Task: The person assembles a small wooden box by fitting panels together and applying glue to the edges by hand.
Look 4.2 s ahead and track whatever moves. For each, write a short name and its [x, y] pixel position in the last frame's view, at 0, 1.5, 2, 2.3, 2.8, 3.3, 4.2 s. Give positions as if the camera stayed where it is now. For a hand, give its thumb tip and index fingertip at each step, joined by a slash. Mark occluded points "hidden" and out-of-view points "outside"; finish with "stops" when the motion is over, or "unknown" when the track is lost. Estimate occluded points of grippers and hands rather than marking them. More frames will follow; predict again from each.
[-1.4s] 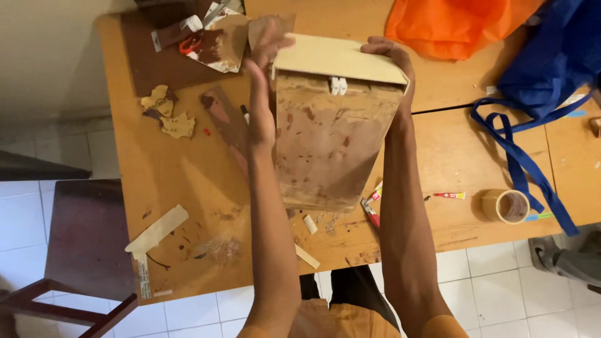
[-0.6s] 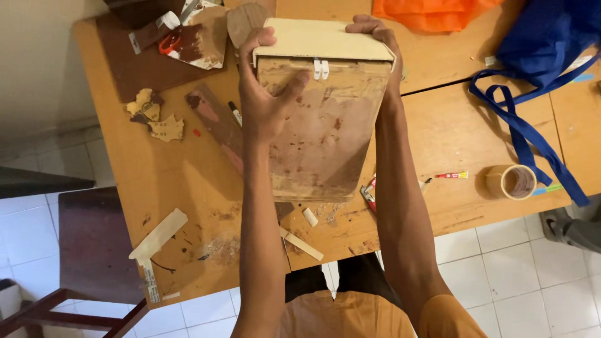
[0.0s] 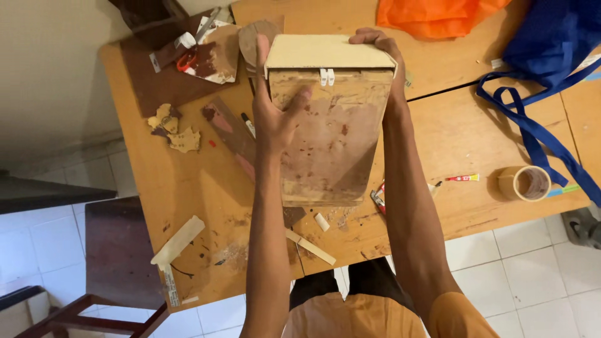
brown wooden box body: [325, 139] [332, 159] [342, 197] [354, 232] [359, 248] hidden hidden
pale plywood lid: [329, 53] [329, 59] [334, 109] [340, 153] [347, 175] [341, 178] [343, 173]
left hand: [306, 89]/[259, 42] [271, 88]/[264, 57] [265, 153]/[264, 113] [265, 224]/[269, 172] [313, 251]/[300, 204] [266, 175]/[238, 146] [286, 155]/[258, 124]
right hand: [376, 40]/[355, 44] [404, 67]/[381, 49] [425, 145]/[385, 112] [427, 206]/[383, 155] [442, 208]/[398, 168] [406, 116]/[391, 89] [383, 112]/[366, 77]

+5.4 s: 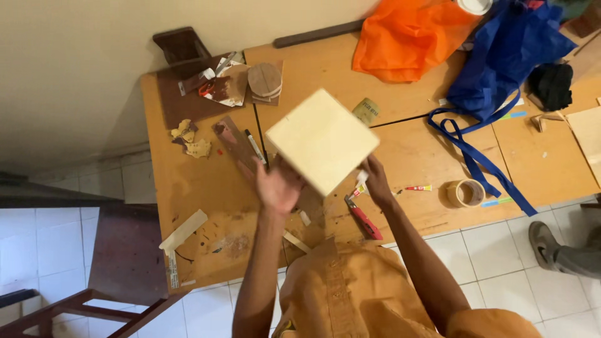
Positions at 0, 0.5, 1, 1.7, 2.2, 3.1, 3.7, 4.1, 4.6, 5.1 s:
brown wooden box body: [315, 195] [329, 163] [322, 161] [321, 168] [319, 177] [314, 170] [321, 167] stops
pale plywood lid: [322, 141] [319, 102] [309, 96] [309, 119] [314, 131] [306, 111] [312, 107] [309, 107] [311, 106] [304, 105]
left hand: [251, 155]/[284, 144] [259, 126]/[293, 114] [251, 100]/[292, 107] [355, 94]/[348, 78] [342, 102]/[336, 84] [296, 142]/[323, 107] [304, 137]/[331, 99] [304, 139]/[330, 99] [306, 135]/[333, 98] [292, 139]/[312, 101]
right hand: [359, 157]/[351, 149] [346, 103]/[339, 102] [342, 114]/[337, 112] [328, 106]/[327, 107] [335, 98]/[336, 99] [338, 93]/[335, 91] [348, 95]/[349, 88] [346, 96]/[349, 90] [343, 80]/[336, 71] [314, 82]/[306, 76]

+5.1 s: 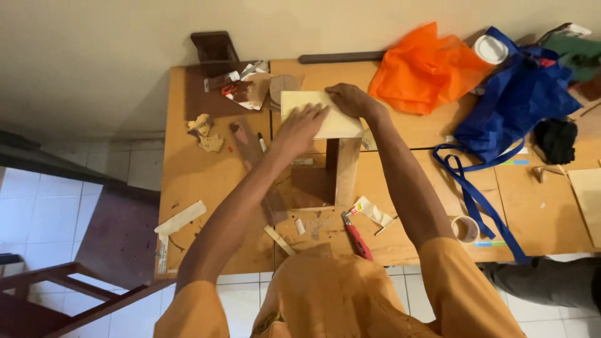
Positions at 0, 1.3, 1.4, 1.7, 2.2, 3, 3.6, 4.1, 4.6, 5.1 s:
brown wooden box body: [325, 174] [325, 174] [325, 174] [325, 174] [323, 176] hidden hidden hidden [315, 197] [320, 177]
pale plywood lid: [319, 115] [321, 117] [320, 118] [320, 115] [317, 120] [322, 172] [324, 182] [325, 180] [332, 141] [329, 123]
left hand: [302, 143]/[327, 111] [294, 138]/[311, 115] [294, 139]/[311, 116] [297, 139]/[311, 118] [296, 144]/[311, 121] [321, 133]/[323, 134] [318, 143]/[318, 144] [318, 141]/[320, 141] [305, 120]/[312, 108] [295, 113]/[292, 106]
right hand: [332, 96]/[326, 90] [330, 95]/[325, 90] [328, 95]/[324, 91] [314, 104]/[310, 100] [303, 117]/[300, 104] [314, 167]/[312, 141] [321, 202]/[318, 176] [330, 212]/[318, 200] [367, 155]/[362, 140] [351, 123]/[346, 115]

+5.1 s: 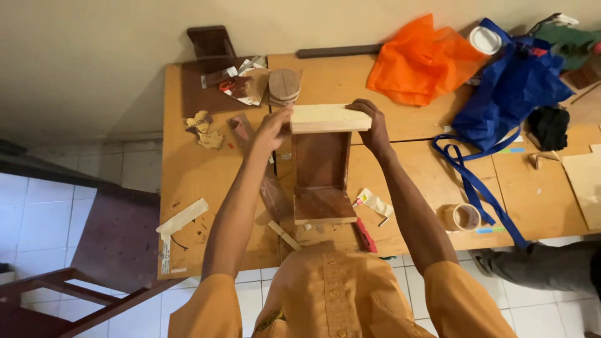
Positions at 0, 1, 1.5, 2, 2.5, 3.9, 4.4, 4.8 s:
brown wooden box body: [321, 171] [322, 169] [327, 162] [327, 177] [321, 179] [283, 73] [293, 76] [298, 78]
pale plywood lid: [329, 117] [329, 116] [330, 108] [339, 130] [340, 136] outside outside outside
left hand: [294, 109]/[291, 102] [291, 106]/[288, 99] [295, 111]/[275, 105] [306, 134]/[293, 127] [297, 154]/[283, 138] [263, 24]/[254, 16] [266, 25]/[257, 31] [273, 27]/[265, 33]
right hand: [351, 116]/[346, 108] [353, 117]/[348, 106] [349, 102]/[349, 88] [357, 123]/[359, 103] [396, 156]/[406, 139] [363, 71]/outside [286, 23]/outside [298, 2]/outside

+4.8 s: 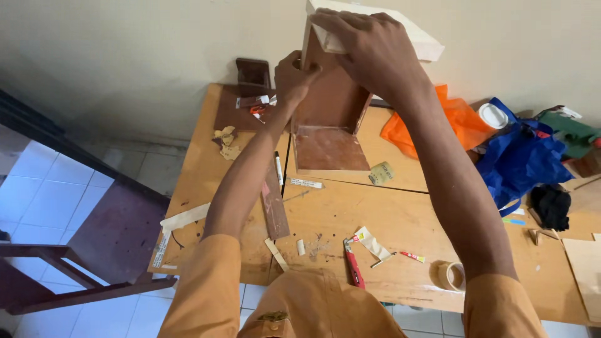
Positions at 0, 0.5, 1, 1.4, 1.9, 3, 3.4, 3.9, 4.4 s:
brown wooden box body: [331, 108] [331, 111] [321, 97] [308, 116] [308, 101] [245, 88] [309, 176] [349, 179] [349, 161]
pale plywood lid: [374, 32] [375, 31] [334, 12] [302, 22] outside outside [353, 127] [406, 153] [385, 116]
left hand: [318, 66]/[311, 69] [320, 67]/[311, 72] [300, 61]/[291, 65] [297, 65]/[287, 59] [286, 52]/[276, 50] [178, 32]/[187, 46] [304, 131]/[296, 128] [363, 150]/[355, 135] [358, 125]/[350, 113]
right hand: [347, 47]/[315, 16] [329, 56]/outside [383, 57]/outside [366, 59]/outside [391, 49]/outside [356, 244]/[353, 232] [403, 175]/[365, 162] [404, 165]/[397, 161] [382, 132]/[387, 125]

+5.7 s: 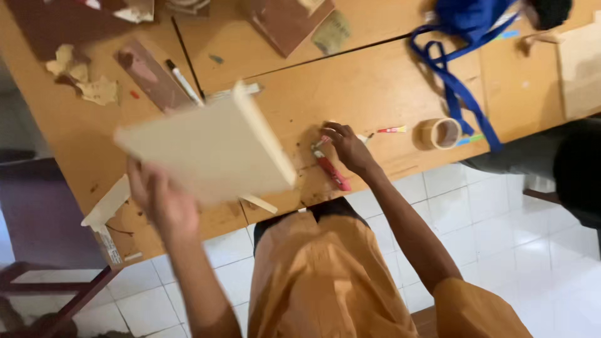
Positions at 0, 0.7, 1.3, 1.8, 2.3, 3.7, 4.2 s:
pale plywood lid: [211, 150] [272, 256] [310, 194] [310, 191] [306, 189] [303, 188] [301, 188]
red and yellow glue tube: [323, 140] [327, 174] [341, 164] [331, 161] stops
left hand: [164, 166]/[138, 141] [234, 250]/[232, 241] [308, 171]/[309, 164] [301, 177]/[303, 171] [290, 191]/[290, 185] stops
right hand: [336, 141]/[322, 130] [328, 176]/[324, 173] [337, 164]/[338, 165] [330, 160]/[330, 166] [329, 159]/[330, 164] stops

